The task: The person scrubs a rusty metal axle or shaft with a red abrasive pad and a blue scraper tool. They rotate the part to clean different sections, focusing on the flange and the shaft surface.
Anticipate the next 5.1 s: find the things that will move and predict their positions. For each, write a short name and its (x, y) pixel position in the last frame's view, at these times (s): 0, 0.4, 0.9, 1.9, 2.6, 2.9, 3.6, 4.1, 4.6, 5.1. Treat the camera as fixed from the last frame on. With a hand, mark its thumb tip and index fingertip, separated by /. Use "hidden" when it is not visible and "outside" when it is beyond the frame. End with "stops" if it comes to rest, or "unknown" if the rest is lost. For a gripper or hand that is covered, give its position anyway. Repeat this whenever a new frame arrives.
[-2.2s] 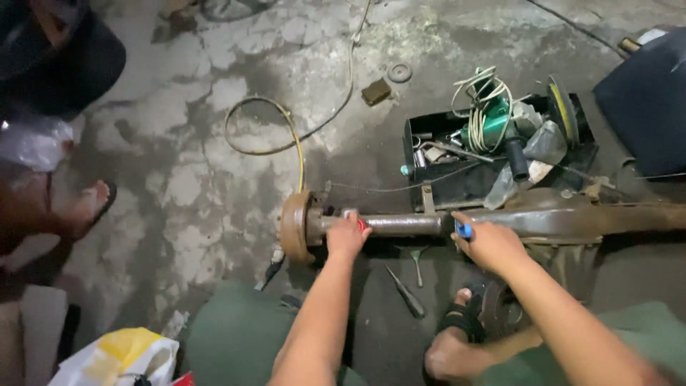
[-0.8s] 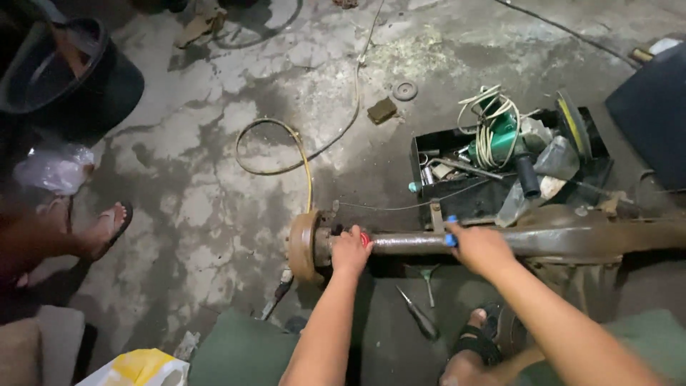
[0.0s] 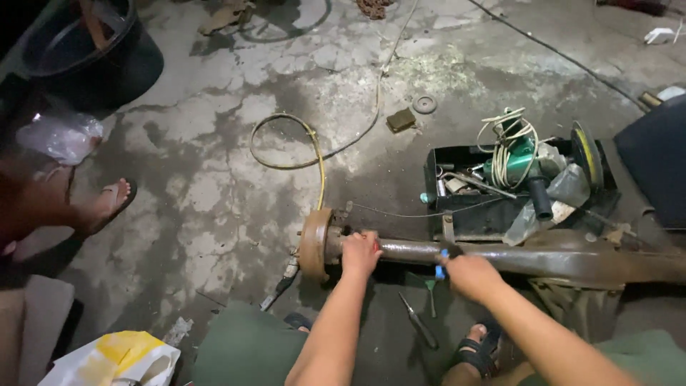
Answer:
blue-handled brush: (443, 266) (433, 265) (458, 255) (497, 256) (508, 250) (501, 250) (485, 244) (483, 242) (445, 240) (374, 231)
small red pad: (376, 246) (372, 240) (381, 245) (394, 251) (429, 255) (432, 254) (438, 251) (443, 249) (391, 270) (358, 280)
left hand: (381, 253)/(366, 238) (378, 247)/(359, 236) (388, 256)/(374, 238) (401, 259)/(384, 243) (433, 263)/(420, 247) (457, 247)/(446, 243) (443, 256)/(440, 248) (441, 246)/(434, 242) (397, 279)/(380, 262) (365, 289)/(351, 277)
right hand: (455, 276)/(443, 261) (424, 276)/(438, 277) (454, 267)/(464, 261) (505, 274)/(499, 255) (514, 257)/(508, 239) (512, 260)/(503, 236) (494, 259)/(488, 239) (492, 252)/(486, 234) (447, 249)/(445, 239) (369, 240)/(368, 231)

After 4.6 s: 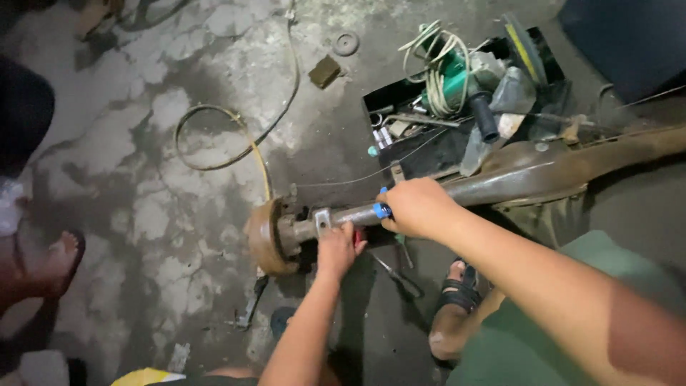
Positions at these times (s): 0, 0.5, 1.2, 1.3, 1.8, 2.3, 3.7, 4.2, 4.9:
blue-handled brush: (383, 208) (312, 216) (378, 209) (382, 211) (373, 218) (385, 213) (415, 171) (407, 186) (393, 196)
small red pad: (357, 237) (322, 260) (321, 225) (317, 214) (329, 221) (335, 225) (356, 206) (360, 256) (319, 223)
left hand: (365, 245)/(344, 233) (331, 267)/(316, 259) (330, 227)/(309, 217) (327, 217)/(305, 207) (337, 226)/(316, 213) (341, 230)/(320, 218) (364, 208)/(343, 204) (364, 258)/(350, 243) (328, 229)/(307, 216)
right hand: (385, 218)/(385, 205) (309, 227)/(308, 216) (373, 225)/(391, 213) (378, 223)/(386, 212) (371, 229)/(368, 216) (383, 223)/(380, 212) (407, 184)/(405, 175) (400, 201)/(416, 192) (389, 212)/(406, 201)

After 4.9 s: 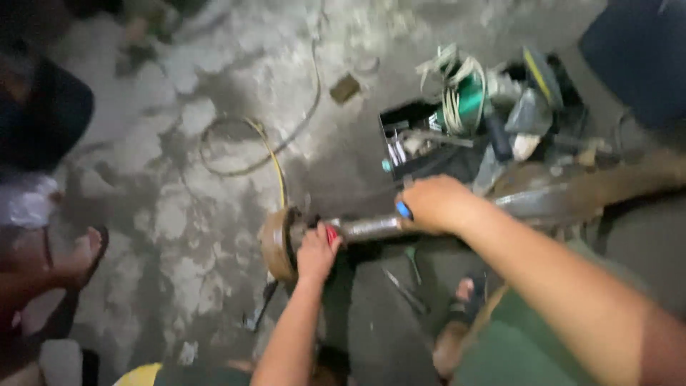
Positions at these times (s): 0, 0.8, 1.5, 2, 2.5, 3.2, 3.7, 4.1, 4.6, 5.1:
blue-handled brush: (403, 208) (345, 204) (377, 239) (419, 255) (421, 240) (422, 241) (423, 237) (364, 229) (308, 228) (324, 249)
small red pad: (331, 233) (332, 241) (344, 239) (347, 243) (344, 239) (366, 217) (362, 213) (344, 290) (251, 275) (260, 247)
left hand: (339, 239)/(320, 225) (343, 245)/(320, 236) (354, 245)/(335, 225) (354, 250)/(337, 235) (353, 244)/(334, 230) (374, 220)/(354, 213) (371, 216)/(352, 211) (350, 295)/(335, 285) (259, 278)/(248, 274) (268, 250)/(251, 246)
right hand: (399, 224)/(416, 214) (341, 216)/(339, 200) (380, 256)/(391, 245) (419, 278)/(412, 256) (418, 254)/(417, 241) (420, 258)/(418, 245) (417, 256)/(416, 240) (359, 246)/(360, 232) (302, 238)/(303, 221) (318, 251)/(327, 255)

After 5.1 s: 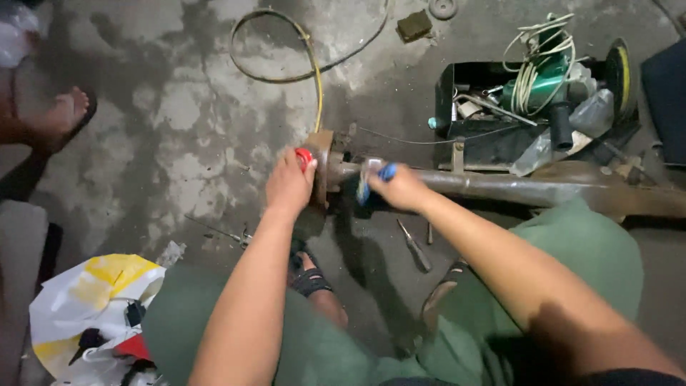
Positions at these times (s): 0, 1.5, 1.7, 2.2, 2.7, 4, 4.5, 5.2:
blue-handled brush: (373, 179) (397, 169) (399, 162) (401, 164) (402, 154) (414, 167) (407, 170) (405, 173)
small red pad: (304, 158) (323, 129) (325, 145) (327, 134) (328, 125) (319, 168) (320, 163) (319, 183)
left hand: (314, 163)/(293, 155) (333, 129)/(313, 129) (333, 149)/(315, 145) (338, 132)/(320, 133) (335, 123)/(318, 129) (325, 167)/(313, 159) (325, 162)/(314, 155) (325, 181)/(311, 177)
right hand: (367, 180)/(374, 186) (395, 175)/(387, 167) (399, 169)/(391, 160) (402, 170)/(395, 165) (401, 160)/(394, 154) (415, 174)/(412, 166) (406, 178)/(404, 170) (406, 182)/(402, 170)

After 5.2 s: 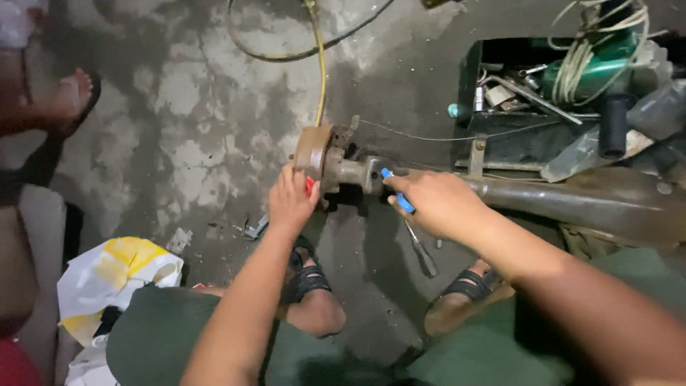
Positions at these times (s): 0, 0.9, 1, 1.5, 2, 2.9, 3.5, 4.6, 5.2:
blue-handled brush: (396, 191) (396, 196) (398, 196) (400, 198) (398, 194) (394, 198) (399, 205) (418, 226) (403, 281)
small red pad: (310, 187) (310, 168) (310, 166) (311, 156) (313, 164) hidden hidden (307, 166) (229, 201)
left hand: (317, 184)/(301, 180) (320, 124)/(310, 127) (321, 132)/(310, 131) (317, 148)/(304, 149) (320, 164)/(306, 159) (321, 122)/(307, 123) (313, 153)/(297, 147) (317, 173)/(298, 152) (242, 208)/(215, 193)
right hand: (394, 203)/(393, 185) (397, 214)/(394, 193) (395, 208)/(395, 189) (399, 211)/(398, 191) (398, 208)/(396, 188) (395, 211)/(394, 192) (401, 222)/(397, 199) (415, 242)/(415, 217) (393, 300)/(398, 262)

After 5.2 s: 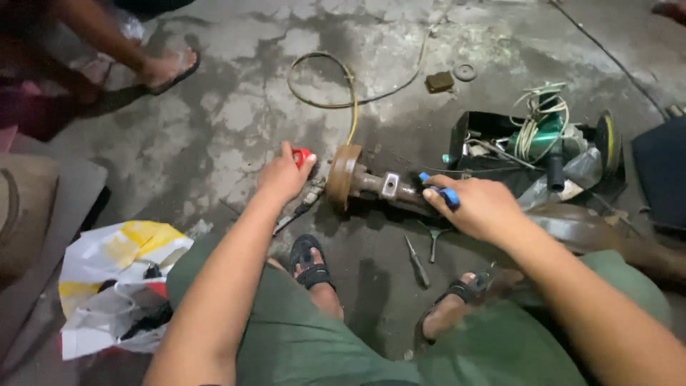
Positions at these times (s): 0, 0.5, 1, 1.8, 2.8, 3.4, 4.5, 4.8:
blue-handled brush: (436, 190) (443, 151) (440, 167) (429, 167) (421, 182) (419, 186) (424, 178) (424, 179)
small red pad: (301, 157) (326, 157) (324, 178) (351, 173) (341, 182) hidden (349, 153) (347, 150)
left hand: (313, 160)/(289, 152) (332, 157)/(320, 158) (330, 180)/(314, 175) (359, 179)/(342, 167) (351, 192)/(337, 174) (361, 147)/(347, 146) (357, 154)/(340, 154) (356, 153)/(340, 141)
right hand: (432, 193)/(430, 186) (429, 151)/(423, 147) (435, 170)/(432, 165) (420, 171)/(422, 167) (418, 190)/(416, 181) (413, 196)/(408, 178) (422, 186)/(421, 176) (420, 186)/(418, 177)

